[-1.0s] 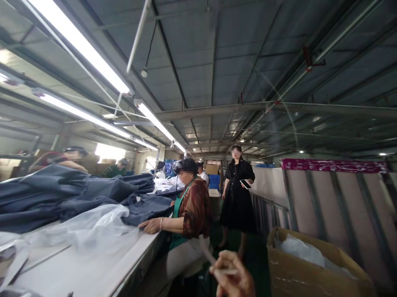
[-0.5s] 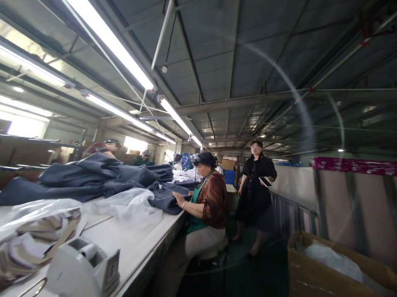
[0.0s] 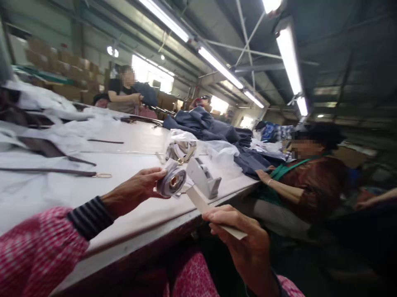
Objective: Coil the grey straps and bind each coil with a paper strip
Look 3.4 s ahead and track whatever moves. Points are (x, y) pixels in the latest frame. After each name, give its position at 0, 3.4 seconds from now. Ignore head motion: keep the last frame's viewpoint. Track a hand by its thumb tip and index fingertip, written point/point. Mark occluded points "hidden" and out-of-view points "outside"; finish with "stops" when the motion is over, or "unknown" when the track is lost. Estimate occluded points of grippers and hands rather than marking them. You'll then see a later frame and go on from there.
grey strap in clear sleeve: (172, 181) (149, 188)
right hand: (213, 226)/(209, 223) (145, 193)/(144, 193)

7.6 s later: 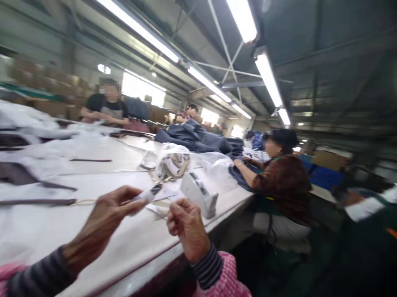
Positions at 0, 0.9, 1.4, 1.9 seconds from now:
grey strap in clear sleeve: (149, 195) (151, 197) (145, 206) (138, 243)
paper strip: (146, 196) (150, 197) (149, 197) (146, 225)
left hand: (146, 199)/(144, 199) (153, 202)/(150, 202) (147, 197)/(146, 202) (151, 223)/(145, 224)
right hand: (170, 203)/(172, 210) (155, 198)/(159, 208) (150, 202)/(151, 213) (158, 224)/(151, 213)

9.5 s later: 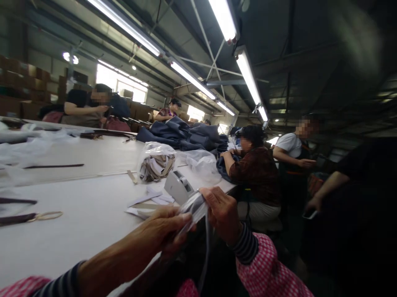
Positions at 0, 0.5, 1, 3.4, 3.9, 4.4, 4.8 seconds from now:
grey strap in clear sleeve: (194, 210) (185, 232) (173, 258) hidden hidden (200, 199) (198, 198)

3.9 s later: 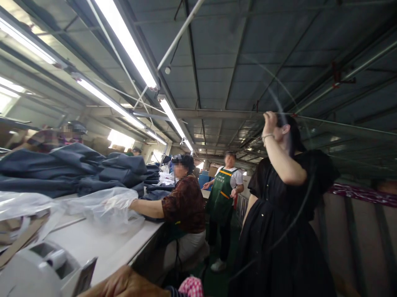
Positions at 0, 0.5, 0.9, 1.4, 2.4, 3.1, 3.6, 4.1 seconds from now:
grey strap in clear sleeve: hidden (54, 289) (53, 289) outside outside outside outside outside

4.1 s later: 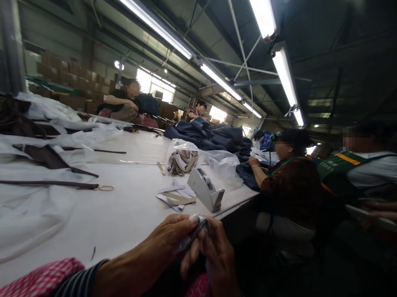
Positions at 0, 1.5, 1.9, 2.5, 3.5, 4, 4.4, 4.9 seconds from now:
grey strap in clear sleeve: (195, 231) (197, 231) (189, 220) (190, 212) (192, 223) (161, 226) (149, 219) (140, 212)
left hand: (202, 216)/(199, 255) (196, 210)/(195, 257) (192, 221)/(189, 228) (192, 190)/(197, 216) (191, 236)/(178, 232) (162, 203)/(160, 240) (140, 187)/(130, 234) (138, 187)/(144, 206)
right hand: (208, 231)/(200, 222) (197, 243)/(193, 230) (203, 275)/(197, 287) (195, 228)/(191, 217) (204, 227)/(202, 217) (187, 220)/(174, 215) (153, 230)/(161, 204) (150, 215)/(151, 207)

